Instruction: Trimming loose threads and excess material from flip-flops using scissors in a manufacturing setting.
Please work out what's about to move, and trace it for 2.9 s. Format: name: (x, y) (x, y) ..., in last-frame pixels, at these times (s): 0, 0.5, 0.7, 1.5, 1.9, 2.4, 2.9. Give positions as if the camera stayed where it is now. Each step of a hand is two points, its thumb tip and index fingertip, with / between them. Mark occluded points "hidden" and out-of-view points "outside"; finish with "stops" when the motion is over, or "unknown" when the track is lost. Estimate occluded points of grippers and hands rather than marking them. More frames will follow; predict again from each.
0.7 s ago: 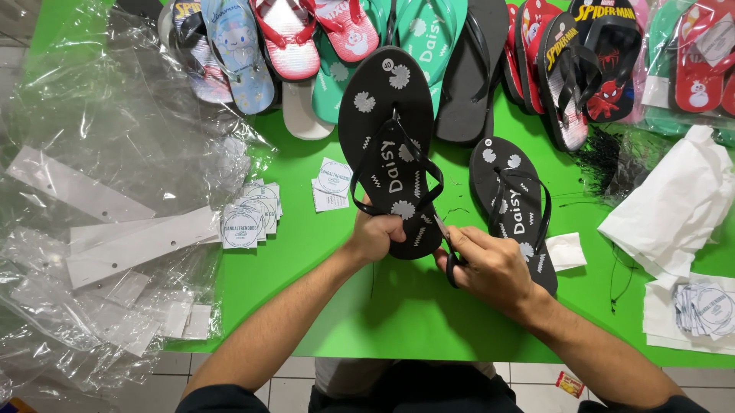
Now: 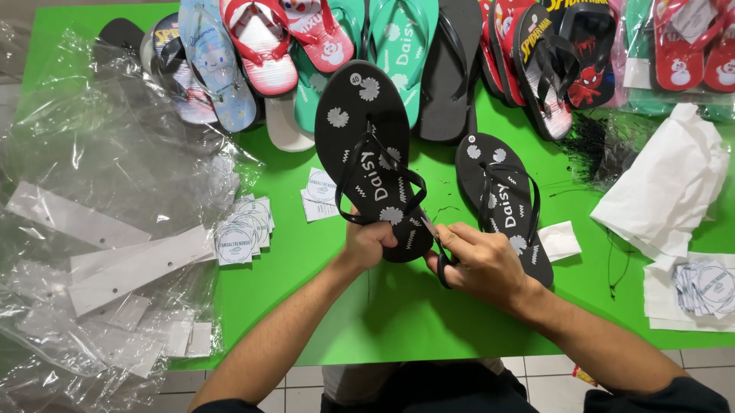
black-handled scissors: (440, 250) (442, 246) (445, 249) (444, 250) (443, 249) (441, 245) (455, 235)
left hand: (392, 238)/(392, 232) (393, 241)/(391, 231) (394, 244)/(394, 231) (399, 241)/(400, 227) (394, 242)/(396, 229) (399, 238)/(398, 224) (407, 230)/(392, 230)

